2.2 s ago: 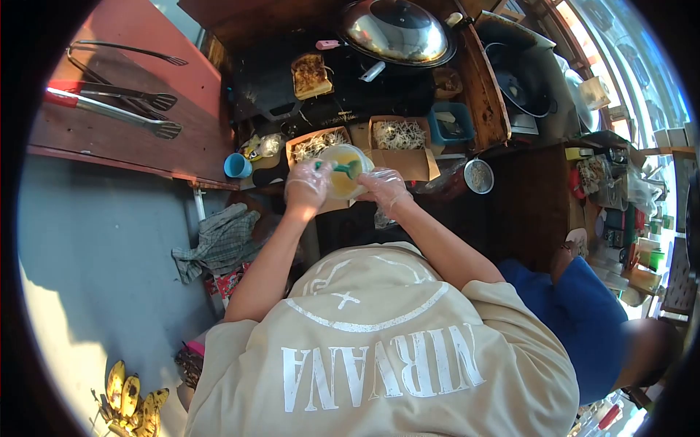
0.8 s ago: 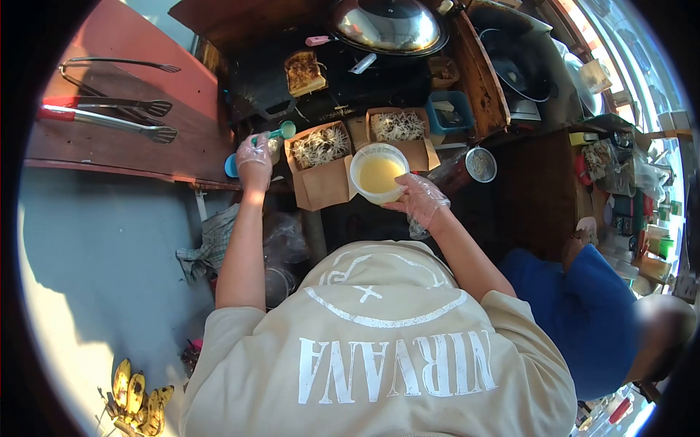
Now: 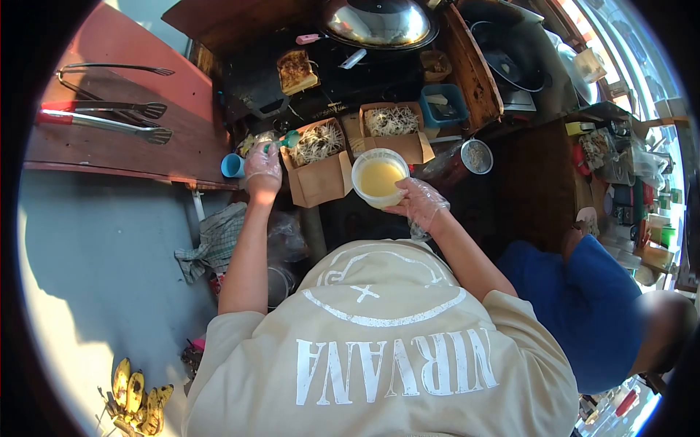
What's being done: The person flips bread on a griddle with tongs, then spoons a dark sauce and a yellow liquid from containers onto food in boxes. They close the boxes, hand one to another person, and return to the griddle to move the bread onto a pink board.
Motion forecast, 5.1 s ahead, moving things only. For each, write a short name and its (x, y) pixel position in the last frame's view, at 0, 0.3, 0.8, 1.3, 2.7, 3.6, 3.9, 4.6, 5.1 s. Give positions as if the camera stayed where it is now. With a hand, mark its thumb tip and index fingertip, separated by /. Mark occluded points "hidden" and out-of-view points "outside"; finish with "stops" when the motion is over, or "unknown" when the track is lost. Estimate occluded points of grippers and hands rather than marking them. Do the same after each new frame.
clear plastic tub of yellow liquid: (381, 178) (379, 180) (373, 181) (332, 157) (369, 173) (371, 173) (373, 173) (360, 161) (390, 137)
green plastic scoop: (284, 141) (305, 136) (276, 141) (328, 158) (309, 124) (283, 132) (288, 139) (348, 152) (380, 122)
left hand: (274, 144)/(272, 143) (295, 143)/(293, 141) (267, 152)/(266, 149) (321, 163)/(316, 163) (293, 125)/(293, 129) (272, 136)/(271, 137) (275, 142)/(274, 143) (331, 155)/(328, 152) (360, 120)/(361, 126)
right hand: (397, 182)/(392, 182) (395, 184)/(391, 186) (390, 186)/(385, 186) (341, 166)/(347, 166) (386, 178)/(382, 180) (389, 178)/(384, 180) (389, 177)/(386, 181) (375, 167)/(374, 168) (404, 145)/(401, 148)

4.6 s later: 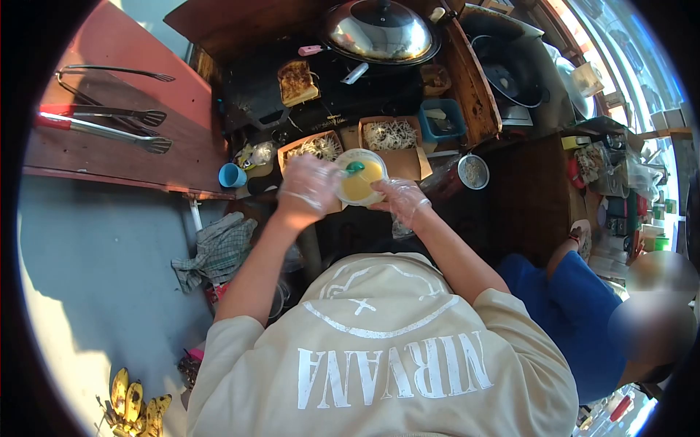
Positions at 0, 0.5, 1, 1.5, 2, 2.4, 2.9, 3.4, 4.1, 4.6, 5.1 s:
clear plastic tub of yellow liquid: (360, 177) (391, 154) (430, 154) (464, 173) (455, 177) (454, 183) (451, 185) (443, 188) (440, 188) (436, 171) (424, 145)
green plastic scoop: (349, 169) (381, 139) (377, 107) (397, 105) (390, 107) (391, 111) (413, 117) (416, 122) (406, 116) (405, 127) (413, 129)
left hand: (332, 172)/(329, 168) (362, 137)/(362, 143) (360, 100)/(360, 107) (383, 101)/(382, 109) (377, 104)/(374, 108) (382, 108)/(378, 110) (402, 117)/(398, 117) (405, 120)/(402, 119) (399, 123)/(397, 121) (396, 132)/(394, 130) (399, 123)/(395, 124)
right hand: (374, 184)/(373, 184) (404, 163)/(401, 166) (446, 162)/(438, 165) (479, 186)/(469, 185) (471, 189)/(460, 188) (469, 195)/(459, 193) (465, 197)/(456, 196) (458, 200)/(450, 199) (454, 200)/(445, 198) (450, 181)/(443, 184) (435, 153)/(431, 156)

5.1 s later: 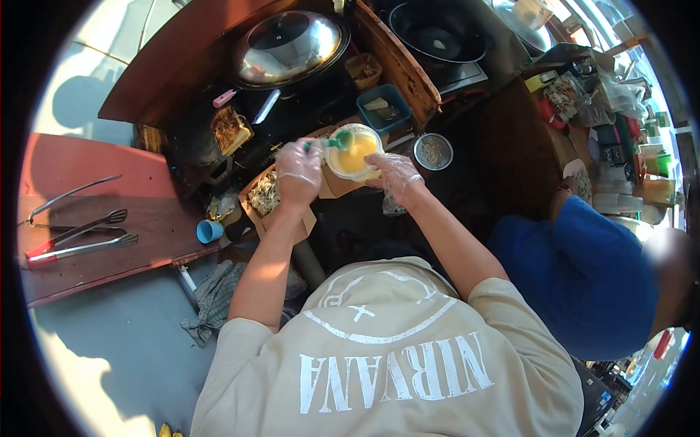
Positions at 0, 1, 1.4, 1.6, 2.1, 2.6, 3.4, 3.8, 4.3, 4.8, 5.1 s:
clear plastic tub of yellow liquid: (354, 152) (389, 174) (381, 174) (372, 160) (578, 83) hidden hidden hidden hidden hidden hidden
green plastic scoop: (334, 142) (330, 134) (302, 142) (347, 147) (572, 84) hidden hidden hidden hidden hidden hidden
left hand: (316, 143)/(314, 145) (322, 142)/(321, 140) (295, 153)/(294, 148) (333, 159)/(328, 137) (415, 122)/(408, 92) (418, 149)/(417, 136) (285, 260)/(279, 247) (269, 250)/(268, 247) (238, 204)/(236, 203) (237, 197)/(238, 197) (237, 189)/(243, 190)
right hand: (367, 157)/(368, 159) (406, 181)/(400, 182) (398, 180)/(393, 182) (394, 164)/(389, 167) (585, 99)/(574, 87) (598, 135)/(591, 134) (372, 74)/(361, 66) (299, 229)/(298, 220) (263, 184)/(274, 171) (270, 191)/(280, 164) (285, 189)/(304, 166)

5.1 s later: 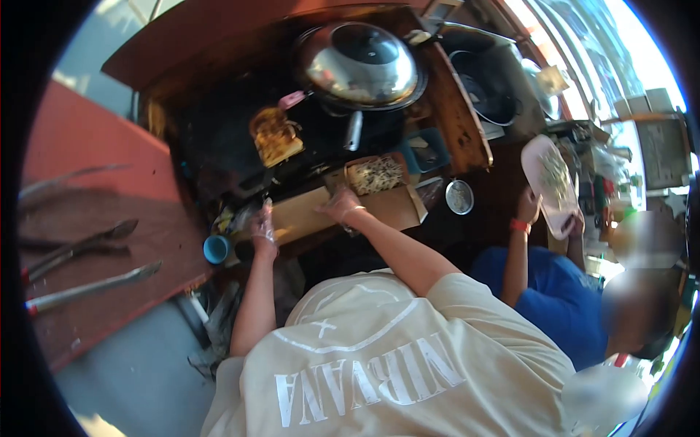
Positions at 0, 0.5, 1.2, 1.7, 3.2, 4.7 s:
larger brown cardboard food box: (301, 215) (303, 219) (301, 225) (332, 242) (476, 263) (610, 288)
left hand: (267, 206)/(269, 207) (272, 204)/(271, 210) (273, 214)/(274, 218) (290, 224)/(299, 214) (345, 214)/(342, 207) (616, 268)/(620, 256)
right hand: (315, 211)/(334, 190) (311, 201)/(324, 197) (314, 199)/(327, 212) (358, 209)/(354, 216) (518, 275)/(510, 264) (607, 308)/(605, 305)

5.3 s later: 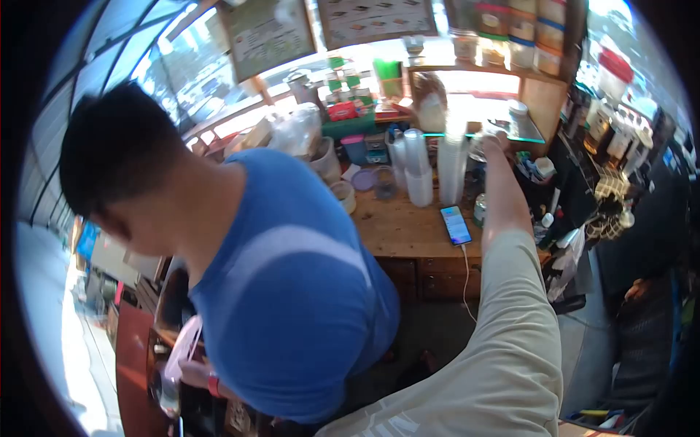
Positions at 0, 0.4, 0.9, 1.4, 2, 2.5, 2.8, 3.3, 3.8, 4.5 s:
smaller brown cardboard food box: (240, 416) (240, 416) (244, 421) (240, 426) (242, 421) (252, 416) (256, 415) (253, 420) (261, 418) (263, 421)
left hand: (220, 385)/(211, 375) outside outside outside outside/(225, 436) (221, 424)/(225, 425) (222, 424)/(226, 427) (221, 427)/(225, 429) (226, 425)/(234, 428) (229, 426)/(236, 430)
right hand: (483, 140)/(491, 136) (479, 345)/(488, 340) outside outside (235, 424)/(231, 414) (238, 414)/(244, 406) (249, 413)/(253, 406) (247, 421)/(244, 411) (248, 416)/(248, 407) (236, 406)/(257, 407)

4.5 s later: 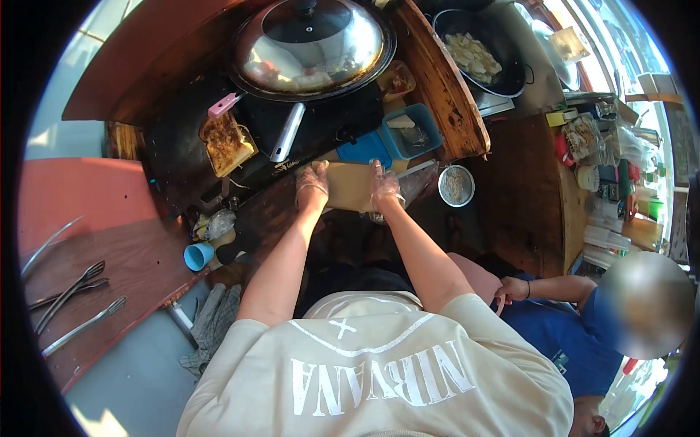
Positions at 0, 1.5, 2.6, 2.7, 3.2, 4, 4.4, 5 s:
smaller brown cardboard food box: (348, 186) (393, 290) (402, 297) (401, 299) (548, 215) hidden hidden hidden
blue plastic container lid: (362, 150) (359, 151) (411, 129) stops
steel tongs with red handle: (83, 327) (83, 327) (83, 327) (83, 327) (83, 327) (83, 327) (64, 329) (198, 216)
left hand: (322, 164)/(312, 171) (351, 188)/(344, 186) (400, 272)/(399, 263) (396, 270)/(392, 261) (450, 200)/(448, 192) (168, 297)/(143, 273) unknown
right hand: (375, 159)/(384, 178) (440, 284)/(430, 282) (434, 293)/(433, 281) (429, 301)/(431, 281) (559, 243)/(554, 229) (562, 201)/(569, 202) (531, 202)/(541, 197) (435, 237)/(441, 235)

